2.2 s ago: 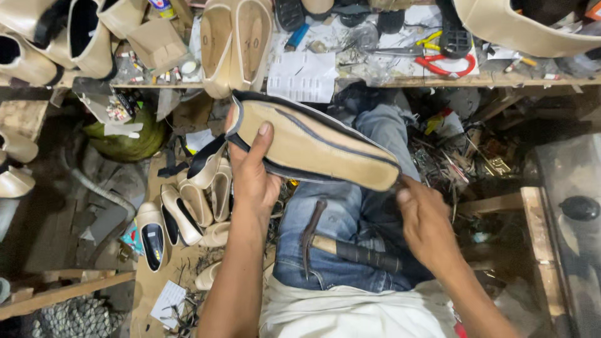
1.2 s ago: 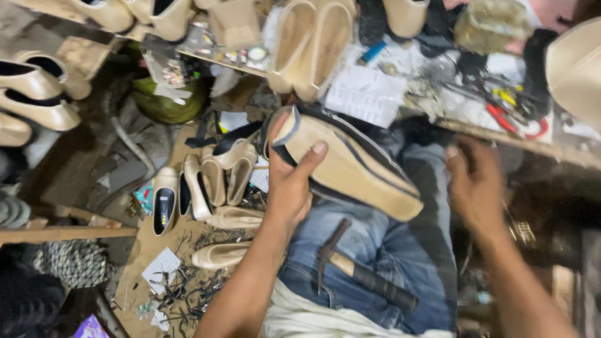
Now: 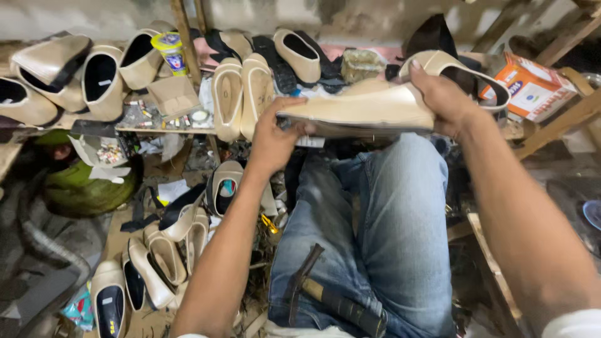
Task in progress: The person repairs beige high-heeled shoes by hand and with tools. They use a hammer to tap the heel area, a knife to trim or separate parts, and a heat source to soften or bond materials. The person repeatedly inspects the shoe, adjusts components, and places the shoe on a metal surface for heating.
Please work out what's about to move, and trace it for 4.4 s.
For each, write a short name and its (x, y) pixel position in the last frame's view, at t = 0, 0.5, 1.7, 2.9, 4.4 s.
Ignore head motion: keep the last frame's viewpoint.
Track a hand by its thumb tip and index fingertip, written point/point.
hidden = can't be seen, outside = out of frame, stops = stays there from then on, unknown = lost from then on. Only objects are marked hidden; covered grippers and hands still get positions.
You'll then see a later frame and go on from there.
beige shoe on a last with unfinished sole: (359, 111) (361, 119) (363, 123) (367, 145) (546, 216)
left hand: (315, 130)/(306, 105) (319, 130)/(308, 108) (330, 143)/(308, 127) (331, 117)/(332, 92) (422, 180)/(421, 169)
right hand: (415, 65)/(394, 87) (413, 81)/(394, 97) (413, 91)/(402, 94) (382, 216)/(412, 184) (552, 246)/(565, 238)

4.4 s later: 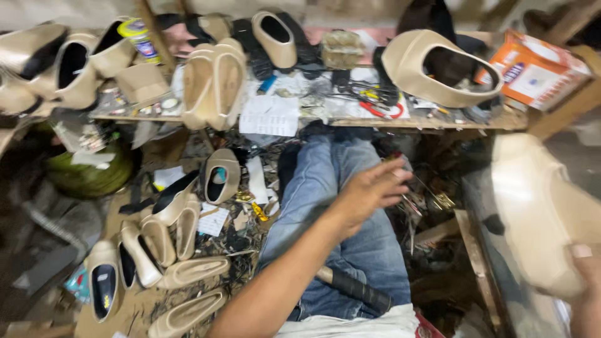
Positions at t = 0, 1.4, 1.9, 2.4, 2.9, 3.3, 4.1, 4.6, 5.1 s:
beige shoe on a last with unfinished sole: (543, 214) (323, 252) (328, 151) (296, 193) (305, 195) (301, 192) (301, 193) (300, 191) (296, 177)
dark metal pincers: (359, 94) (359, 94) (359, 94) (359, 94) (359, 94) (359, 94) (357, 93) (377, 93) (327, 185)
left hand: (397, 172)/(402, 160) (279, 239)/(300, 232) (305, 173)/(311, 159) (334, 214)/(337, 200) (319, 188)/(318, 173) (312, 181)/(308, 164) (310, 177)/(305, 165) (310, 178)/(303, 166) (306, 176)/(298, 160)
right hand: (546, 249)/(564, 240) (363, 229)/(339, 231) (348, 134)/(336, 131) (327, 188)/(319, 173) (312, 224)/(309, 209) (286, 302)/(279, 290) (354, 100)/(359, 89) (372, 91)/(372, 95) (323, 195)/(330, 199)

